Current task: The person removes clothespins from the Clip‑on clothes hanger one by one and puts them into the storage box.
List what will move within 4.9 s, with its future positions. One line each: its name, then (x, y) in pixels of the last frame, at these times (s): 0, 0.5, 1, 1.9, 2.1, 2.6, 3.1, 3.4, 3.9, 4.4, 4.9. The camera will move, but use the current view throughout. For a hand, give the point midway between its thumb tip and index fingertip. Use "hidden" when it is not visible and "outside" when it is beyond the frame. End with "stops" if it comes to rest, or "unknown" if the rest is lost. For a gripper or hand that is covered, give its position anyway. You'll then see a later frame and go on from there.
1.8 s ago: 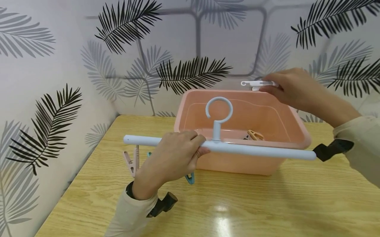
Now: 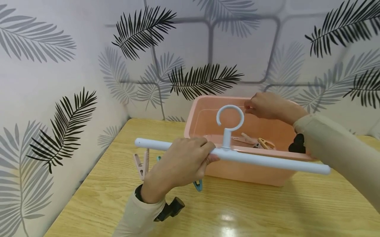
light blue clothes hanger: (226, 153) (228, 153) (232, 152) (234, 146) (236, 146) (242, 155) (243, 155) (243, 155) (244, 155) (257, 141) (254, 142)
dark teal clothespin: (198, 185) (200, 185) (204, 184) (209, 179) (211, 179) (215, 190) (218, 190) (218, 191) (220, 191) (224, 166) (222, 163)
mint green clothespin: (159, 159) (161, 160) (165, 159) (168, 155) (169, 156) (173, 163) (174, 165) (175, 166) (176, 165) (191, 159) (191, 160)
pale pink clothespin: (142, 166) (144, 167) (149, 167) (152, 164) (153, 164) (154, 171) (155, 172) (156, 174) (159, 174) (167, 154) (168, 156)
left hand: (212, 154) (213, 155) (217, 154) (221, 149) (223, 150) (228, 155) (229, 155) (229, 155) (231, 153) (227, 190) (232, 164)
right hand: (243, 113) (250, 102) (280, 96) (268, 141) (261, 147) (259, 157) (260, 156) (258, 153) (261, 154) (272, 144) (269, 145)

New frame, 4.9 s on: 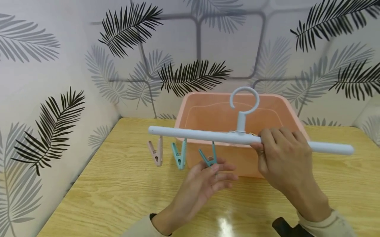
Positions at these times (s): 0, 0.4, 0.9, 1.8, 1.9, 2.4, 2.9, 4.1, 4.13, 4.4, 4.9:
light blue clothes hanger: (240, 137) (242, 137) (245, 138) (245, 137) (246, 137) (251, 133) (265, 132) (302, 148) stops
dark teal clothespin: (210, 159) (209, 155) (205, 156) (203, 154) (204, 155) (201, 156) (197, 151) (201, 103) (201, 103) (205, 99) (218, 101)
mint green clothespin: (179, 157) (178, 155) (183, 154) (179, 154) (180, 154) (184, 149) (195, 138) (224, 164) stops
pale pink clothespin: (157, 153) (157, 152) (165, 160) (162, 158) (162, 158) (166, 150) (180, 141) (204, 163) stops
left hand: (220, 160) (217, 155) (210, 160) (206, 154) (207, 155) (205, 159) (200, 151) (203, 106) (203, 107) (206, 103) (212, 107)
right hand: (255, 140) (256, 139) (257, 138) (257, 137) (258, 137) (263, 135) (276, 134) (311, 148) stops

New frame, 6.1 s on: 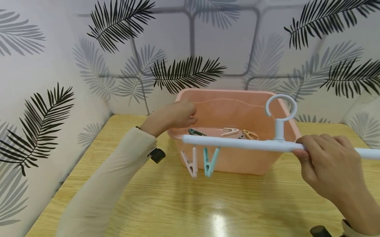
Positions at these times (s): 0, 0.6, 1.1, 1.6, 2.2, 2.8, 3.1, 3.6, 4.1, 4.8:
light blue clothes hanger: (279, 145) (275, 141) (270, 137) (267, 138) (260, 137) (268, 138) (271, 137) (266, 140) (265, 140) (272, 137)
mint green clothespin: (210, 163) (205, 160) (201, 157) (199, 154) (205, 159) (204, 154) (201, 155) (193, 155) stops
pale pink clothespin: (191, 163) (187, 160) (181, 157) (180, 155) (174, 154) (176, 156) (172, 156) (167, 152) (165, 154) (175, 150)
left hand: (193, 118) (172, 119) (219, 193) (207, 157) (211, 151) (215, 152) (211, 150) (198, 155) (197, 156) (196, 160)
right hand: (291, 146) (288, 142) (284, 139) (280, 139) (273, 138) (280, 137) (282, 138) (276, 140) (278, 140) (285, 137)

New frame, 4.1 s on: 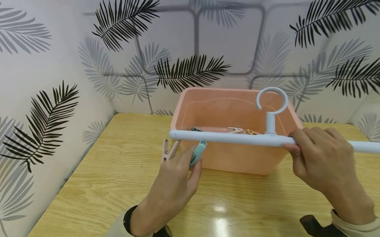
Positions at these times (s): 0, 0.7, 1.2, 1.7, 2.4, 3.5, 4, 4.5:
light blue clothes hanger: (270, 139) (278, 136) (279, 135) (277, 135) (282, 141) (297, 142) (295, 144) (293, 143)
mint green clothespin: (198, 153) (199, 153) (198, 156) (191, 149) (183, 102) (207, 96) (204, 104) hidden
pale pink clothespin: (169, 152) (178, 149) (180, 147) (179, 141) (187, 157) (197, 156) stops
left hand: (201, 155) (199, 159) (198, 159) (192, 148) (186, 107) (206, 101) (202, 106) (199, 106)
right hand: (284, 139) (290, 136) (292, 136) (289, 136) (295, 141) (309, 143) (308, 144) (306, 145)

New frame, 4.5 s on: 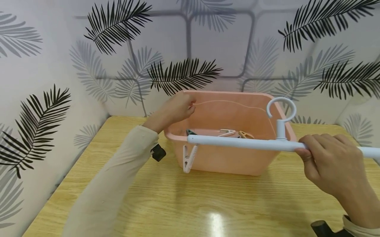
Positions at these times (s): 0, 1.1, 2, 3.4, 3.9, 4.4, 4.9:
light blue clothes hanger: (281, 144) (276, 143) (269, 141) (267, 144) (263, 145) stops
pale pink clothespin: (188, 160) (184, 161) (176, 161) (177, 163) (170, 157) (164, 158) (162, 159)
left hand: (192, 109) (188, 131) (179, 143) (187, 156) (180, 156) (170, 161) (171, 158)
right hand: (293, 145) (288, 143) (282, 140) (279, 144) (273, 144) stops

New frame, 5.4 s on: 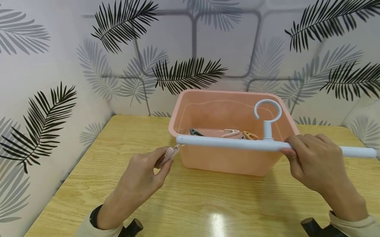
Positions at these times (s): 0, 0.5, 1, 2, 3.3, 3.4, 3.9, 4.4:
light blue clothes hanger: (268, 144) (268, 144) (267, 143) (269, 151) (270, 153) stops
pale pink clothespin: (167, 156) (168, 157) (160, 156) (171, 127) (188, 109) (187, 108) (193, 111) (196, 110)
left hand: (176, 155) (176, 157) (170, 156) (177, 132) (189, 116) (189, 116) (196, 116) (201, 116)
right hand: (279, 145) (280, 144) (278, 144) (280, 151) (284, 155) (284, 155) stops

